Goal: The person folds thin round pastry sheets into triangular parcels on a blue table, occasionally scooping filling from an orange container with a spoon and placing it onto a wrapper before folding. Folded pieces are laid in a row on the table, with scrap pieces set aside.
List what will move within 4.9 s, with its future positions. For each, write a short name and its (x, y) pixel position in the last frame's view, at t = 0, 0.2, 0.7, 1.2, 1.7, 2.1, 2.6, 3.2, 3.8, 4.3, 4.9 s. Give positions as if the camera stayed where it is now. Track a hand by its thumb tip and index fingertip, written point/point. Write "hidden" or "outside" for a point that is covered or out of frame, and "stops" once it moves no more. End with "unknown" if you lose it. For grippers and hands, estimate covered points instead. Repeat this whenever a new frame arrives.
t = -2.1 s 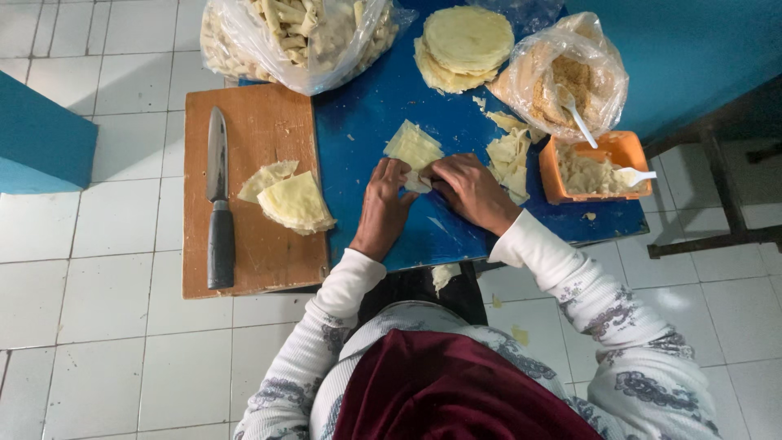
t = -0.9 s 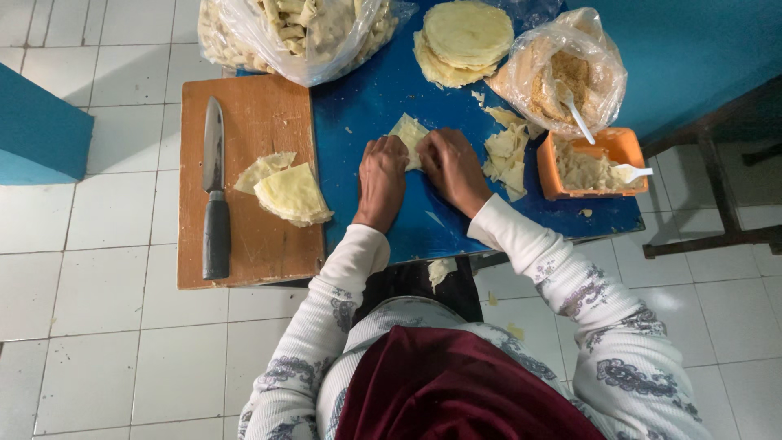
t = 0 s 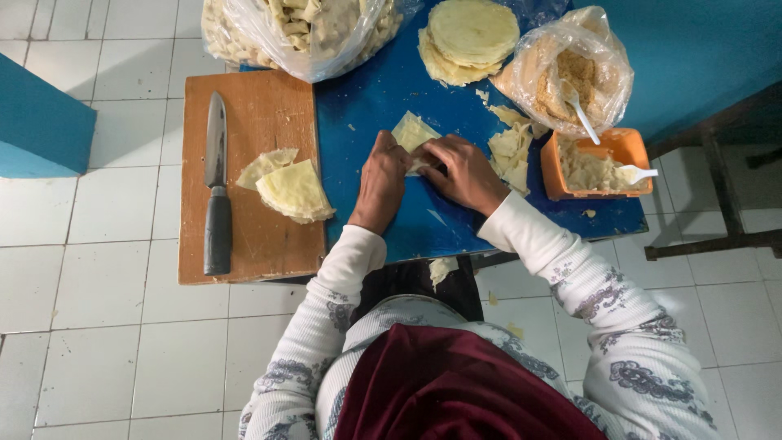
white plastic spoon: (582, 116) (582, 116) (582, 116) (582, 116) (582, 116) (582, 116) (580, 113) (579, 111) (591, 109) (471, 135) (440, 154)
thin pastry wrapper: (414, 143) (414, 142) (414, 142) (413, 149) (413, 144) (430, 107) hidden hidden hidden hidden hidden
left hand: (400, 161)/(406, 159) (400, 157)/(406, 153) (409, 157)/(405, 157) (399, 192)/(407, 167) (424, 200)/(419, 170) (424, 199)/(421, 170) (420, 197)/(420, 168) (413, 197)/(414, 170) (413, 197)/(413, 169) (396, 173)/(383, 160) (394, 164)/(391, 161)
right hand: (422, 172)/(421, 158) (417, 165)/(419, 157) (418, 165)/(419, 152) (433, 165)/(414, 143) (422, 149)/(401, 119) (429, 98)/(417, 65) outside (590, 130)/(601, 124) (606, 120)/(611, 119) (497, 147)/(495, 141) (471, 162)/(469, 156)

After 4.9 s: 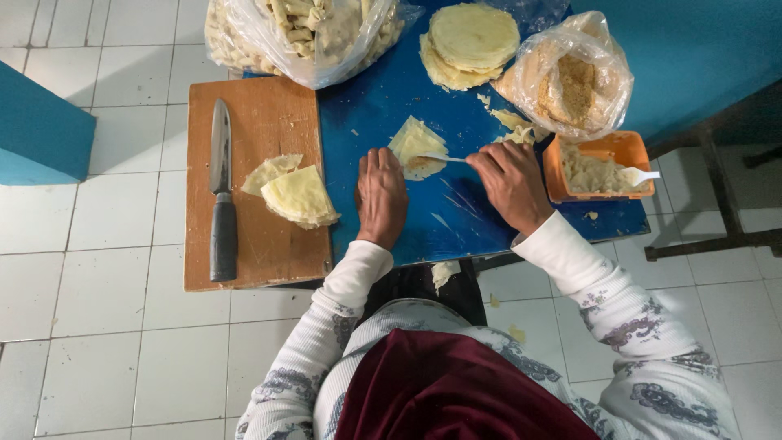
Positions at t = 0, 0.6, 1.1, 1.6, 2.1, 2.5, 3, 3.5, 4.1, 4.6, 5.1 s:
white plastic spoon: (442, 158) (509, 139) (576, 121) (576, 121) (576, 121) (576, 121) (576, 121) (576, 121) (576, 121) (576, 121) hidden
thin pastry wrapper: (418, 149) (420, 148) (420, 149) (420, 147) (416, 141) (416, 141) (416, 138) (414, 140) (411, 137) (419, 104) hidden
left hand: (396, 168)/(393, 165) (401, 167)/(396, 159) (406, 168)/(401, 156) (418, 169)/(407, 153) (411, 151)/(415, 146) (401, 155)/(413, 145) (409, 154)/(409, 149) (401, 148)/(408, 144) (393, 152)/(388, 132) (389, 139)/(390, 127) (400, 132)/(397, 119)
right hand: (472, 165)/(471, 159) (539, 119)/(531, 113) (450, 160)/(448, 155) (441, 169)/(431, 158) (425, 143)/(429, 138) (428, 152)/(417, 146) (421, 155)/(419, 145) (419, 155)/(417, 149) (419, 134)/(394, 110) (406, 89)/(401, 59) outside

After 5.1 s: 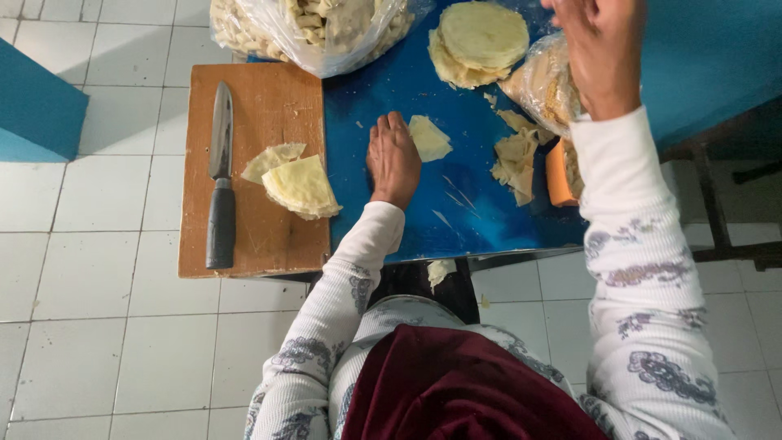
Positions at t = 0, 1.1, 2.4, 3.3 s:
white plastic spoon: hidden (588, 121) (437, 199) (565, 101)
small stack of pastry wrappers: (428, 138) (421, 188) stops
left hand: (403, 128)/(400, 114) (396, 197)/(395, 161) (394, 196)/(384, 163) (409, 214)/(405, 178)
right hand: outside (604, 125)/(601, 121) (464, 208)/(453, 199) (535, 143)/(520, 129)

